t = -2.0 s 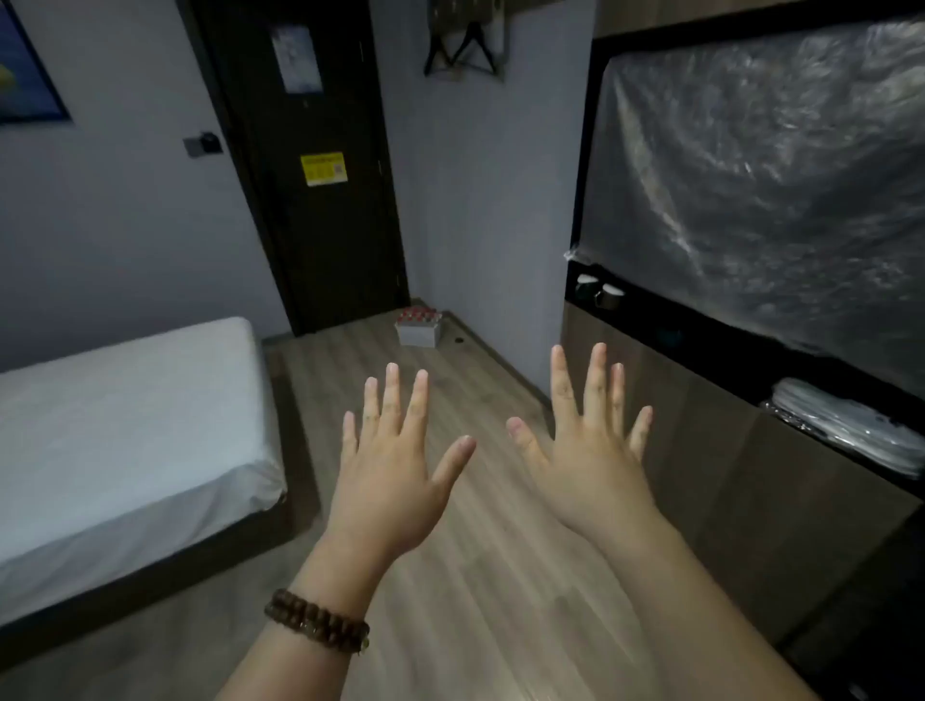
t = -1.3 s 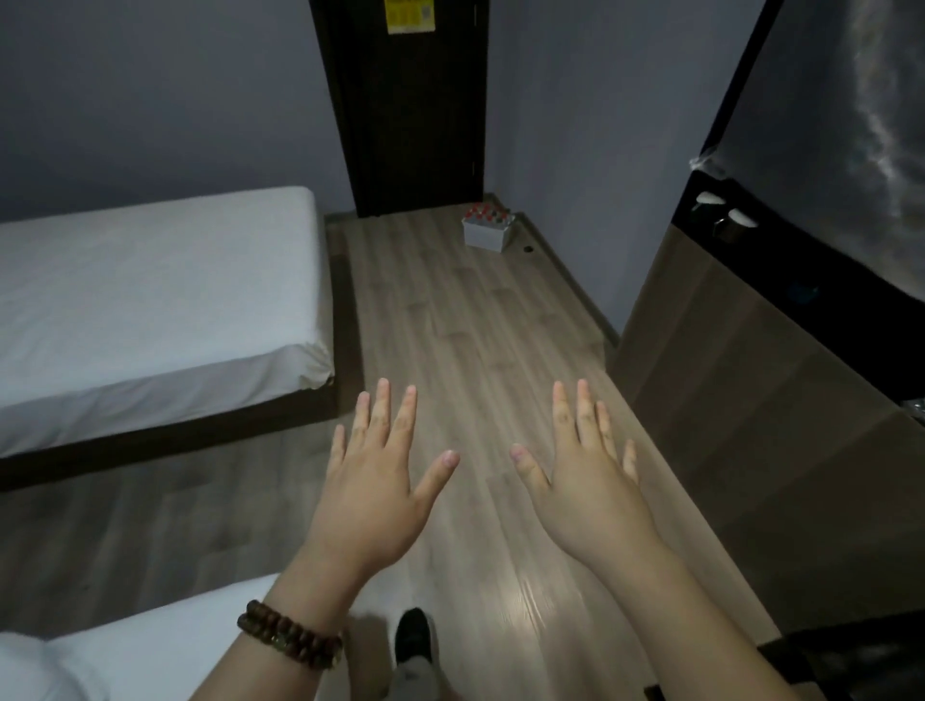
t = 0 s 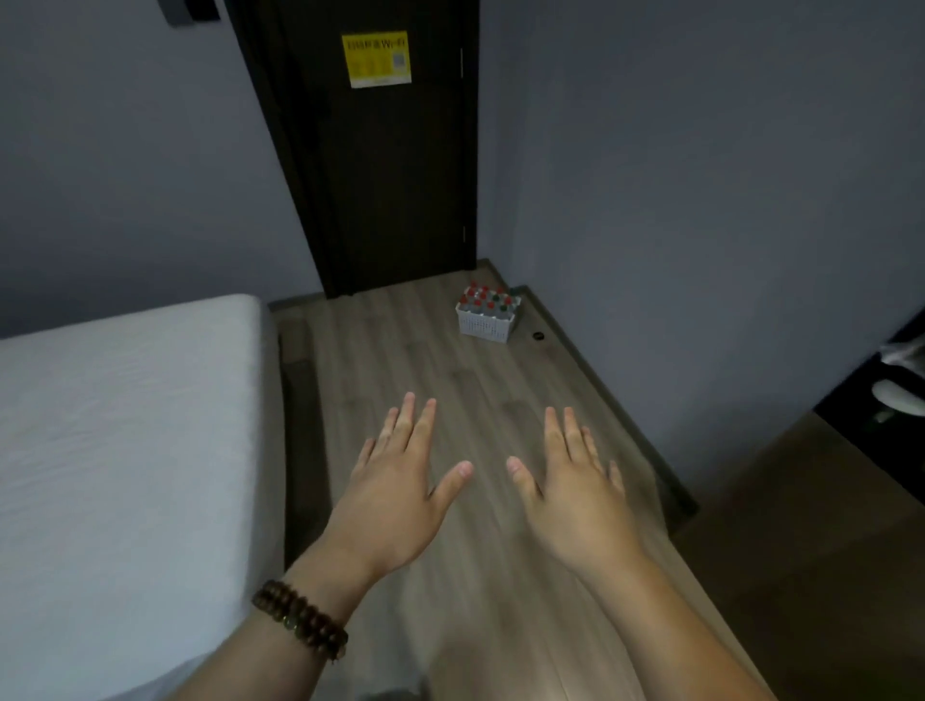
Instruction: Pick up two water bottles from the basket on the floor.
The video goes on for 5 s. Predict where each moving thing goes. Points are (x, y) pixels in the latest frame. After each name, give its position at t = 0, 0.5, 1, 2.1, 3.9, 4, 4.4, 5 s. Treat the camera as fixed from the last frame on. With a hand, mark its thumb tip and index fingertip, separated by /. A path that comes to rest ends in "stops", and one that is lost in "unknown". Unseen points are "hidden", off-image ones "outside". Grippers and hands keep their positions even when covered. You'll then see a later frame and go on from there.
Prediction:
red-capped water bottle: hidden (490, 316) (490, 316) (490, 316) hidden (492, 302) (488, 271) (492, 208)
green-capped water bottle: hidden (502, 317) (502, 317) (502, 317) hidden (503, 306) (508, 276) (512, 207)
left hand: (467, 459)/(427, 390) (445, 283)/(427, 257) (459, 218)/(450, 203) (473, 204)/(476, 210) unknown
right hand: (515, 451)/(557, 399) (485, 282)/(511, 260) (487, 220)/(509, 211) (494, 201)/(506, 201) unknown

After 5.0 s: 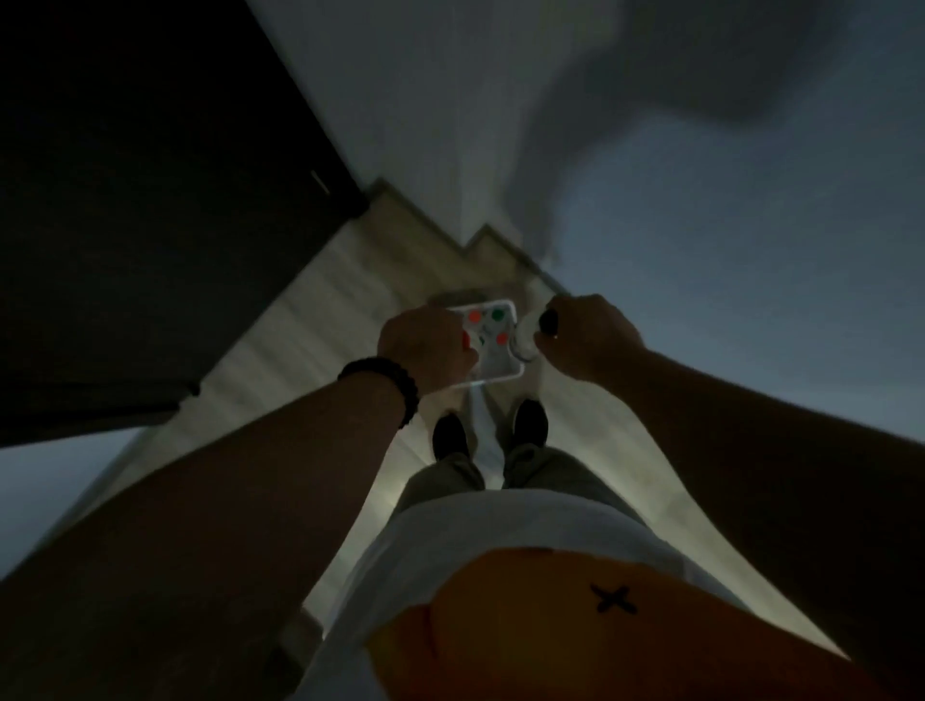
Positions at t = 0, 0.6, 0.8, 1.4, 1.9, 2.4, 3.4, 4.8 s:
red-capped water bottle: (468, 351) (444, 185) (446, 23) outside (468, 203) (462, 272) (498, 183) hidden
green-capped water bottle: (532, 335) (581, 185) (672, 21) hidden (664, 224) (655, 269) (749, 140) hidden
left hand: (471, 344)/(456, 331) (465, 129)/(440, 87) outside unknown
right hand: (543, 326)/(555, 322) (600, 112)/(621, 94) outside unknown

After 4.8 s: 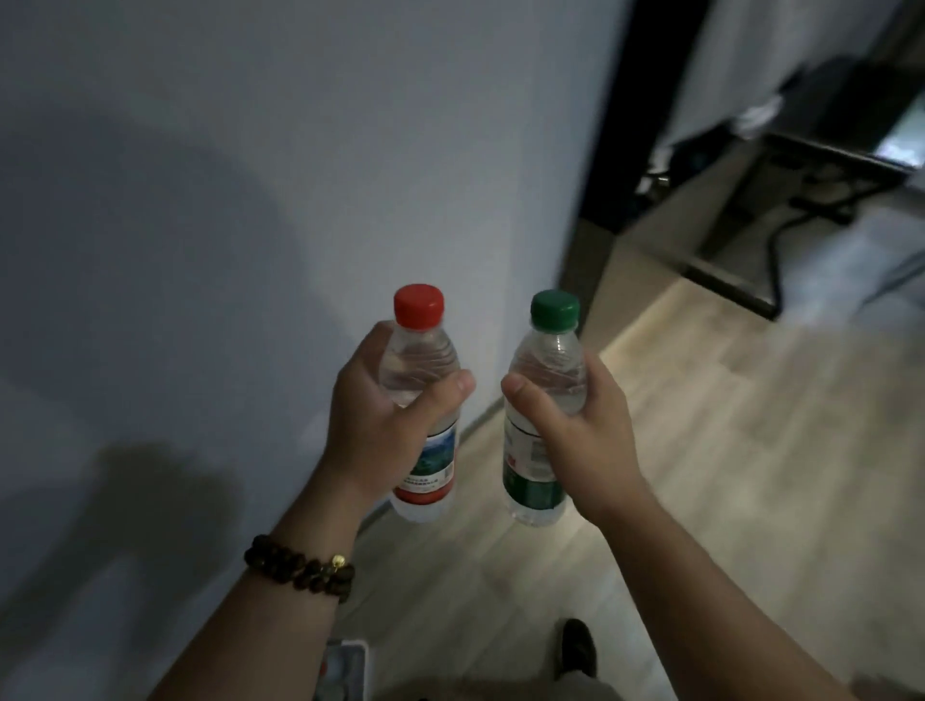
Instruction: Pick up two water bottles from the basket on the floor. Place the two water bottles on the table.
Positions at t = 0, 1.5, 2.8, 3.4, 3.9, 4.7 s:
red-capped water bottle: (422, 409) outside outside outside outside outside
green-capped water bottle: (543, 412) outside outside outside outside outside
left hand: (465, 376)/(443, 352) outside outside outside outside outside/(921, 17)
right hand: (505, 380)/(521, 364) outside outside outside outside outside/(917, 24)

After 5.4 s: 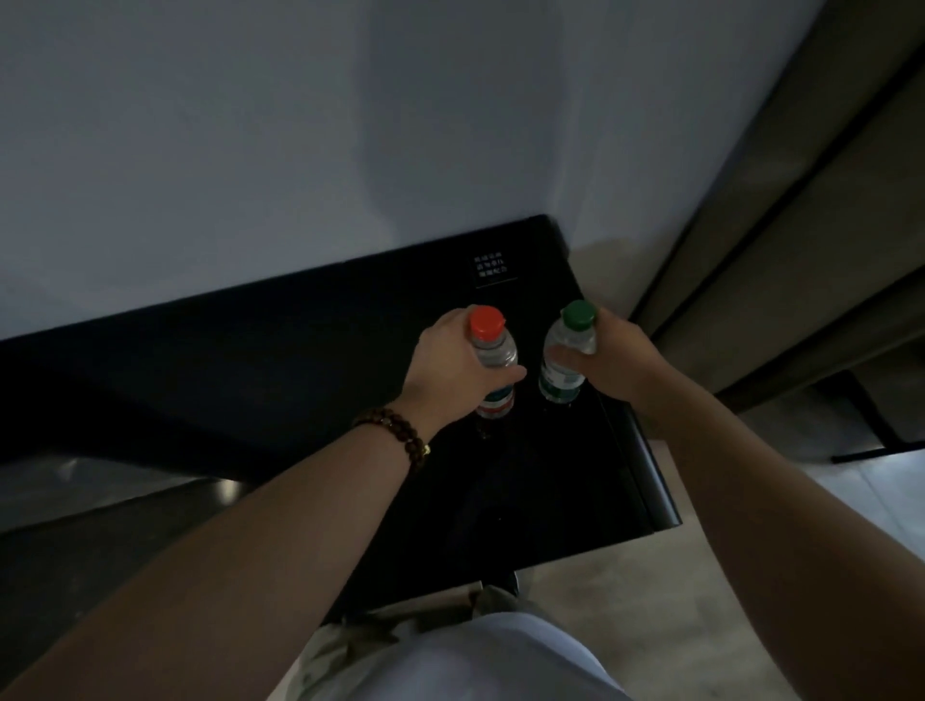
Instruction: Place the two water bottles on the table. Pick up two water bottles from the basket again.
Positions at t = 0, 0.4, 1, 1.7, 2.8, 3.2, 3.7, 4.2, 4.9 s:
red-capped water bottle: (493, 364) (513, 364) (523, 364) (504, 376) hidden hidden hidden hidden hidden
green-capped water bottle: (567, 356) (570, 359) (570, 357) (549, 387) hidden hidden hidden hidden hidden
left hand: (522, 374)/(498, 326) (537, 374)/(513, 328) (544, 379)/(522, 332) (425, 388)/(397, 314) outside outside outside outside outside
right hand: (548, 353)/(563, 328) (553, 358)/(563, 324) (552, 366)/(567, 324) (485, 359)/(498, 249) outside outside outside outside outside

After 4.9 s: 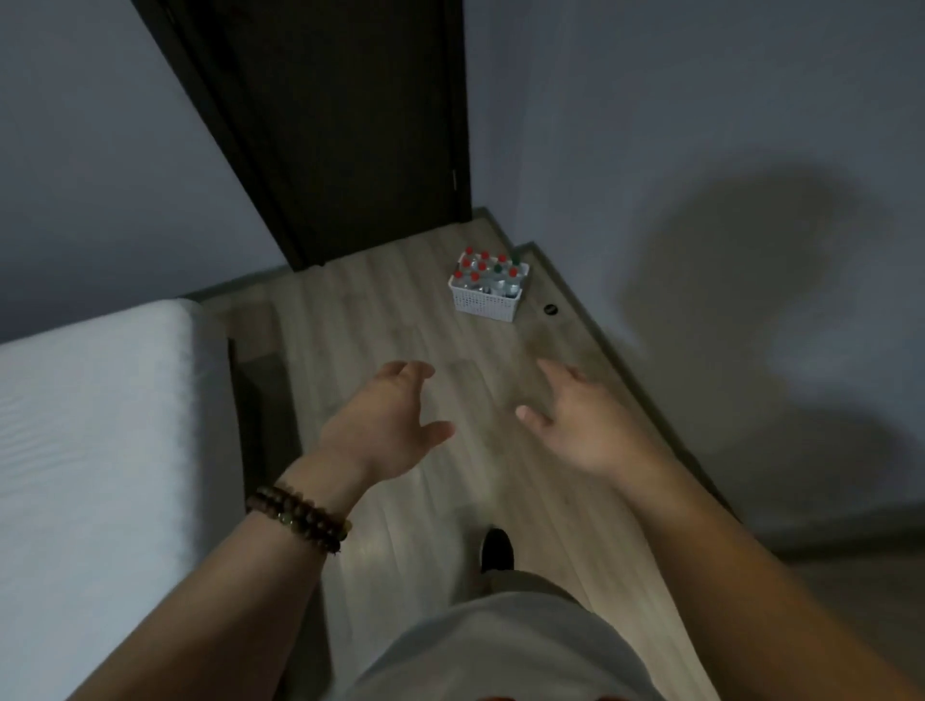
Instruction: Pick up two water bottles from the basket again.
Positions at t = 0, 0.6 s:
left hand: (455, 421)/(430, 362) (414, 197)/(406, 175)
right hand: (521, 406)/(541, 354) (464, 203)/(475, 178)

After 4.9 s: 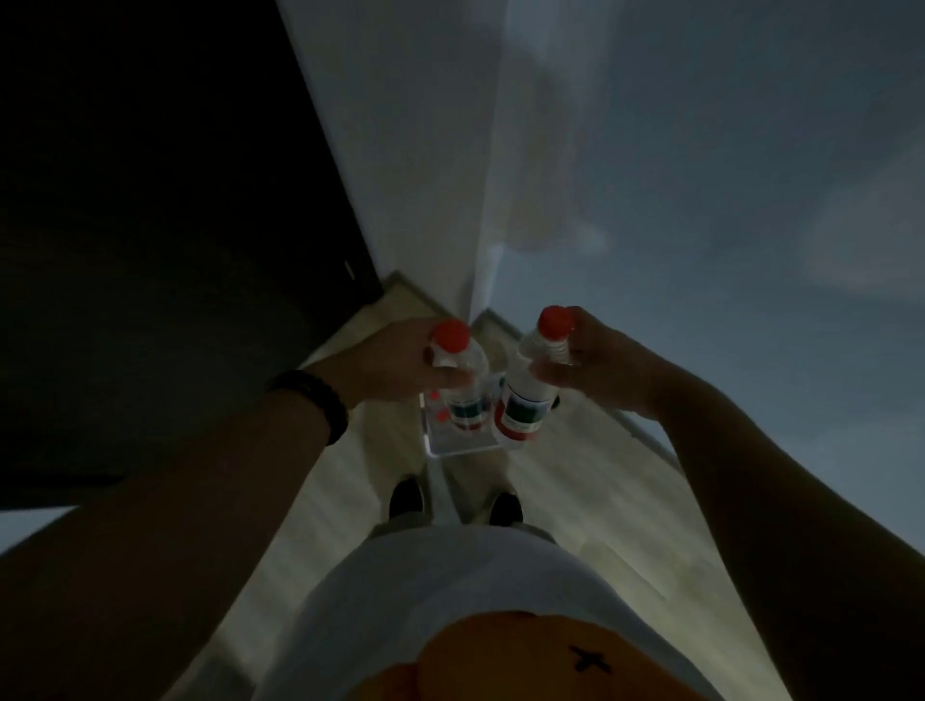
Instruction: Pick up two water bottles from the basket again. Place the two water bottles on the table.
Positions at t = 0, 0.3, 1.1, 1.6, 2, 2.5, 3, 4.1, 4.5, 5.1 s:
red-capped water bottle: (461, 379) (486, 283) (531, 318) (581, 320) (623, 277) (901, 457) outside hidden hidden hidden
red-capped water bottle: (532, 380) (574, 304) (633, 350) (691, 356) (786, 310) outside hidden hidden hidden hidden
left hand: (473, 378)/(473, 352) (501, 222)/(508, 221) (557, 180)/(572, 269) (638, 280)/(614, 299) (731, 186)/(668, 272) outside unknown
right hand: (529, 369)/(534, 325) (604, 219)/(580, 218) (631, 285)/(623, 300) (707, 271)/(659, 324) (839, 245)/(748, 281) outside unknown

